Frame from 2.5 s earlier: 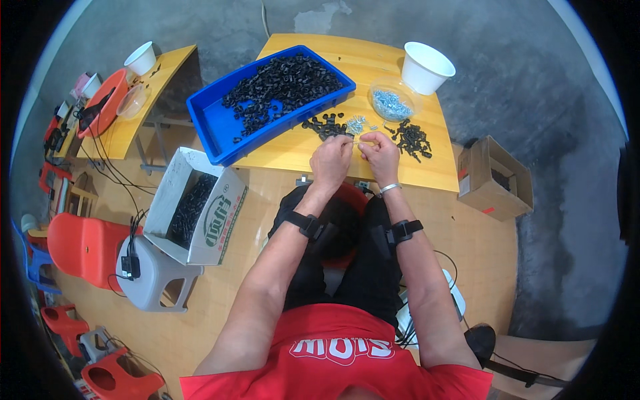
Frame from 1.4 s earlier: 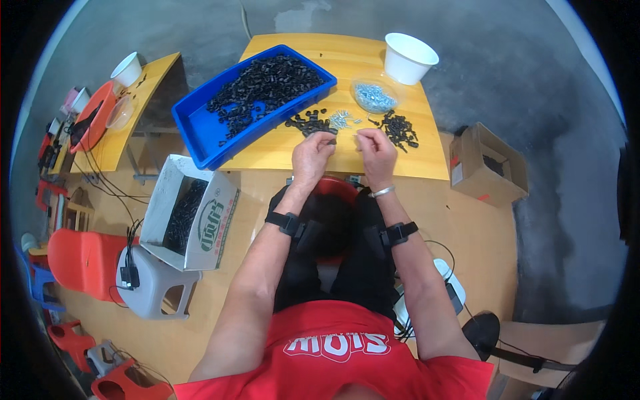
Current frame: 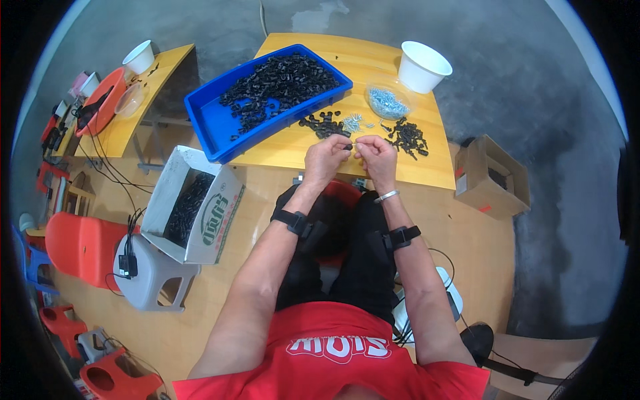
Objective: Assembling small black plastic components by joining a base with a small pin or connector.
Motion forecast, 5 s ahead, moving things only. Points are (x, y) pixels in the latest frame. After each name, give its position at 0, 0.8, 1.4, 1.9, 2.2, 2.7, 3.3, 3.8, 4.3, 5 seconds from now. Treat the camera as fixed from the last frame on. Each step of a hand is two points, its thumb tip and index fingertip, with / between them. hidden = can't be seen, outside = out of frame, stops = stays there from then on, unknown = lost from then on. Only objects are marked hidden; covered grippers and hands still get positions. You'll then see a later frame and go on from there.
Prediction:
black plastic base: (348, 147) (348, 148) (346, 144) (327, 133) (331, 135) (339, 142) (326, 132) (298, 126) (305, 130) (336, 142)
left hand: (347, 153)/(347, 144) (342, 144)/(345, 144) (341, 144)/(344, 143) (324, 135)/(326, 130) (329, 137)/(331, 131) (334, 142)/(341, 137) (321, 135)/(326, 128) (295, 129)/(298, 122) (300, 132)/(303, 125) (328, 141)/(335, 136)
right hand: (358, 145)/(358, 143) (354, 150)/(355, 147) (356, 149)/(357, 145) (368, 134)/(367, 129) (365, 134)/(365, 133) (350, 142)/(351, 141) (347, 140)/(348, 134) (338, 141)/(337, 132) (327, 138)/(330, 136) (357, 146)/(357, 141)

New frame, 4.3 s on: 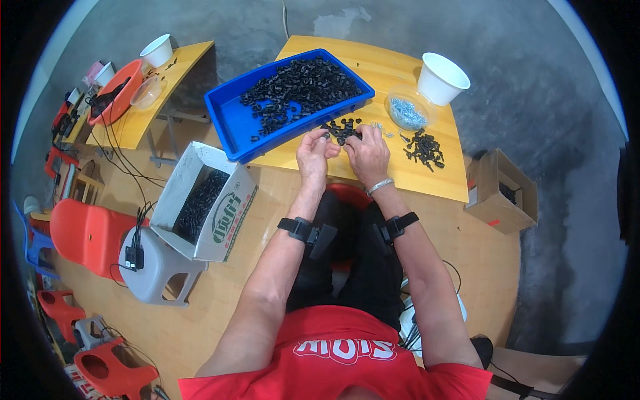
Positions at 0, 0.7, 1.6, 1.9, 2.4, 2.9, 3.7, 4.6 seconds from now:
black plastic base: (326, 135) (356, 149) (368, 157) (368, 157) (366, 157) (363, 157) hidden hidden
left hand: (322, 137)/(325, 131) (349, 148)/(355, 144) (362, 154)/(369, 150) (362, 154)/(368, 151) (361, 151)/(366, 152) (360, 153)/(364, 154) (361, 171)/(364, 165) (360, 151)/(361, 145)
right hand: (348, 145)/(351, 144) (376, 155)/(377, 149) (373, 158)/(373, 156) (375, 158)/(374, 157) (373, 156)/(373, 155) (368, 156)/(371, 157) (389, 154)/(389, 152) (384, 151)/(385, 152)

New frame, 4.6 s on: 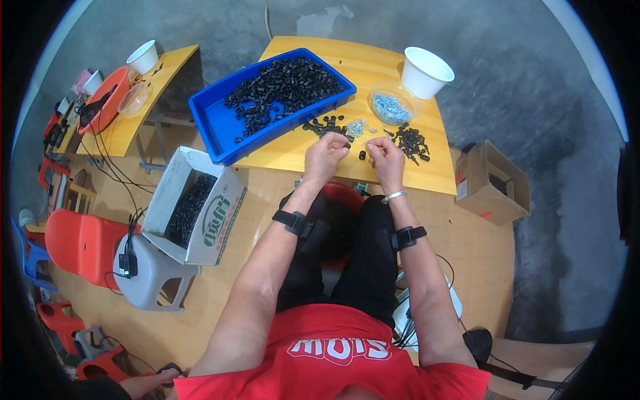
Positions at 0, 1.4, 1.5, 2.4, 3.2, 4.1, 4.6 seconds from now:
black plastic base: (347, 146) (344, 148) (343, 148) hidden (349, 154) (349, 156) (348, 159)
left hand: (345, 148)/(346, 142) (340, 143)/(342, 144) (340, 142)/(341, 143) (313, 134)/(316, 132) (345, 149)/(349, 149) (346, 151)/(350, 152) (344, 154)/(348, 156)
right hand: (369, 147)/(370, 148) (352, 149)/(351, 147) (351, 149)/(350, 146) (339, 136)/(342, 135) (361, 153)/(361, 154) (356, 153)/(357, 156) (355, 154)/(360, 157)

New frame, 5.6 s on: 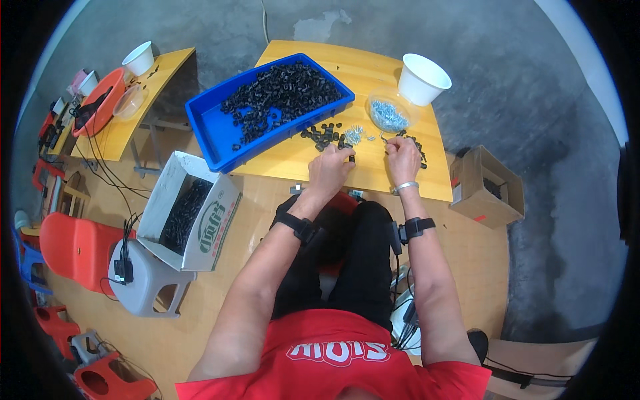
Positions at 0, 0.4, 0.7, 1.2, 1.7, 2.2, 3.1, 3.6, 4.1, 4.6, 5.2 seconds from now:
black plastic base: (352, 158) (349, 159) (346, 157) (347, 157) (341, 155) (334, 154) (319, 149) (341, 158) (348, 161) stops
left hand: (351, 166)/(352, 154) (349, 164)/(349, 155) (346, 162)/(346, 155) (348, 161)/(347, 152) (350, 160)/(346, 147) (336, 159)/(334, 150) (319, 154)/(317, 142) (343, 163)/(345, 156) (347, 167)/(351, 160) stops
right hand: (391, 145)/(392, 144) (385, 140)/(388, 141) (381, 141)/(385, 144) (353, 154)/(353, 155) (348, 155)/(352, 156) (359, 142)/(360, 141) (343, 121)/(345, 120) (356, 156)/(356, 154) stops

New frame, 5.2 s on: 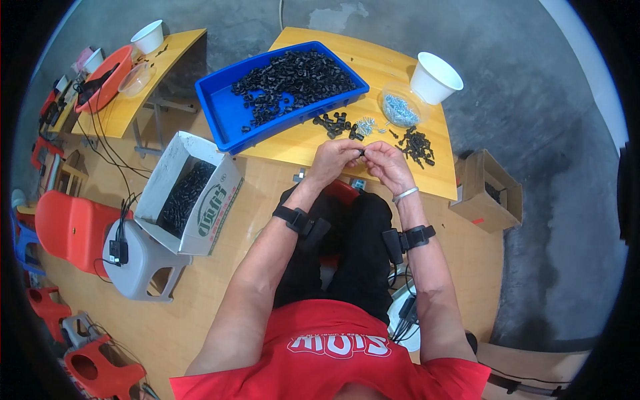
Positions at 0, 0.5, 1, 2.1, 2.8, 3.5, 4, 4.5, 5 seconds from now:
left hand: (357, 152)/(362, 150) (354, 148)/(358, 148) (354, 150)/(359, 150) (353, 151)/(358, 152) (355, 151)/(358, 153) (353, 157)/(356, 157) (346, 184)/(349, 177) (327, 144)/(328, 136) (330, 140)/(324, 131)
right hand: (369, 151)/(367, 149) (367, 151)/(365, 150) (367, 151)/(366, 151) (364, 153)/(364, 154) (367, 153)/(367, 153) (364, 155)/(365, 156) (394, 132)/(390, 127) (385, 135)/(383, 133) (372, 149)/(373, 148)

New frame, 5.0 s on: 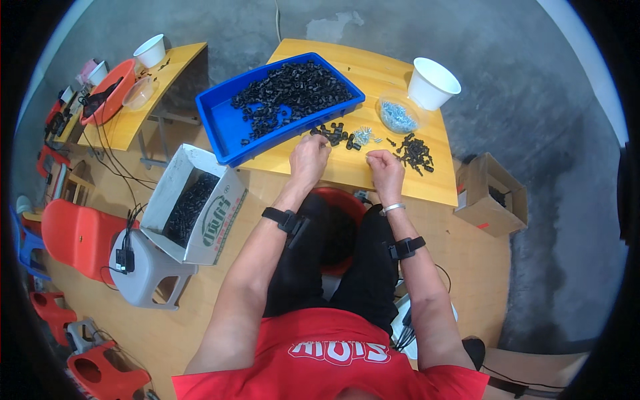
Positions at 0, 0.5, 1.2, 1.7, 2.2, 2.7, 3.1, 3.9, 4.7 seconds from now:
black plastic base: hidden (348, 158) (347, 157) (344, 153) (338, 148) (330, 152) (315, 145) (316, 152) (318, 153)
left hand: (329, 150)/(323, 141) (346, 160)/(348, 152) (349, 161)/(348, 155) (347, 158)/(346, 152) (336, 153)/(339, 145) (330, 156)/(330, 148) (317, 149)/(319, 142) (315, 157)/(317, 151) (319, 156)/(319, 151)
right hand: (371, 158)/(372, 156) (360, 155)/(358, 153) (353, 158)/(355, 157) (352, 159)/(350, 154) (346, 119)/(345, 116) (337, 118)/(334, 115) (398, 143)/(397, 139) (406, 141)/(404, 139) (363, 150)/(363, 146)

